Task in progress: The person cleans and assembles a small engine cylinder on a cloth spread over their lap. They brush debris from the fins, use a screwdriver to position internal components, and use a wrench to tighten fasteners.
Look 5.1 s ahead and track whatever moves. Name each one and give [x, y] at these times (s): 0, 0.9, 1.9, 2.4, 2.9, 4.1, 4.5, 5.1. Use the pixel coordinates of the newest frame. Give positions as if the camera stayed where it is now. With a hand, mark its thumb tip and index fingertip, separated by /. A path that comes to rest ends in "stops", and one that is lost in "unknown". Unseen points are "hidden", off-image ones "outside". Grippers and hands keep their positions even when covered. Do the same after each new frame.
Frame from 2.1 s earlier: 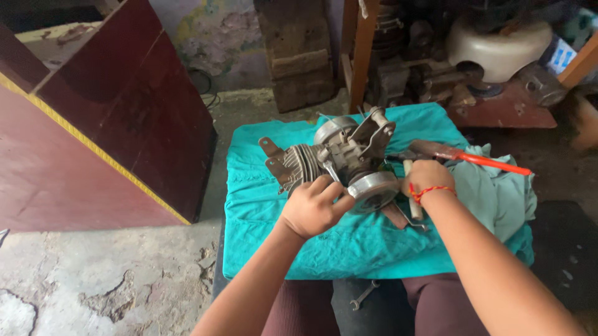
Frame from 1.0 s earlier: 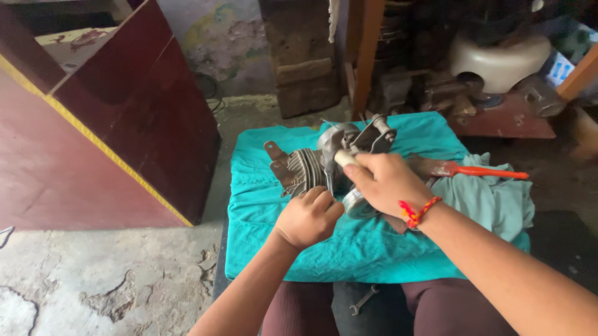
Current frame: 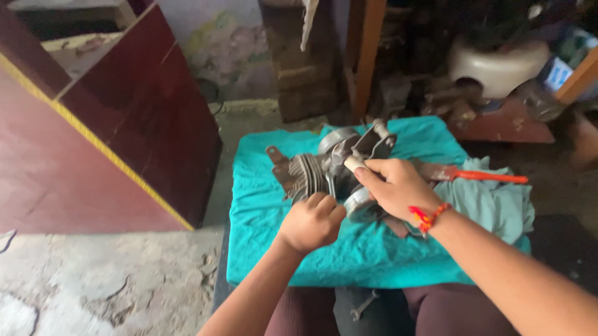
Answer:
hammer with pale wooden handle: [360, 168] [350, 164] [351, 174] [353, 176] [355, 159] [348, 178] [349, 178] [350, 166]
left hand: [336, 216]/[332, 220] [335, 214]/[331, 218] [335, 193]/[345, 204] [334, 192]/[344, 205] [335, 193]/[344, 205] [335, 190]/[340, 202] stops
right hand: [358, 168]/[368, 187] [351, 166]/[366, 179] [345, 177]/[357, 187] [350, 176]/[357, 181] [352, 164]/[358, 171] [345, 182]/[359, 184] [344, 184]/[357, 186] [348, 168]/[360, 176]

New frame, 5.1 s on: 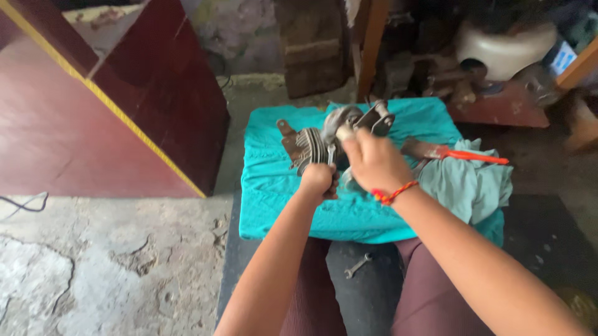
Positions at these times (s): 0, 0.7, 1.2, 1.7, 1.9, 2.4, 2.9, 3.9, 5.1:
hammer with pale wooden handle: [349, 139] [355, 141] [351, 142] [346, 141] [349, 148] [352, 136] [362, 123] [355, 128] [444, 152]
left hand: [335, 165]/[337, 177] [333, 166]/[334, 177] [334, 166]/[335, 178] [334, 165]/[336, 177] [333, 166]/[335, 177] [335, 162]/[336, 173] [334, 160]/[335, 172] [331, 166]/[331, 178] [312, 122]/[298, 118]
right hand: [347, 140]/[357, 148] [353, 142]/[365, 148] [347, 145]/[359, 148] [344, 142]/[358, 145] [345, 148]/[357, 149] [351, 137]/[362, 139] [354, 135]/[365, 138] [351, 144]/[364, 147] [431, 154]/[430, 148]

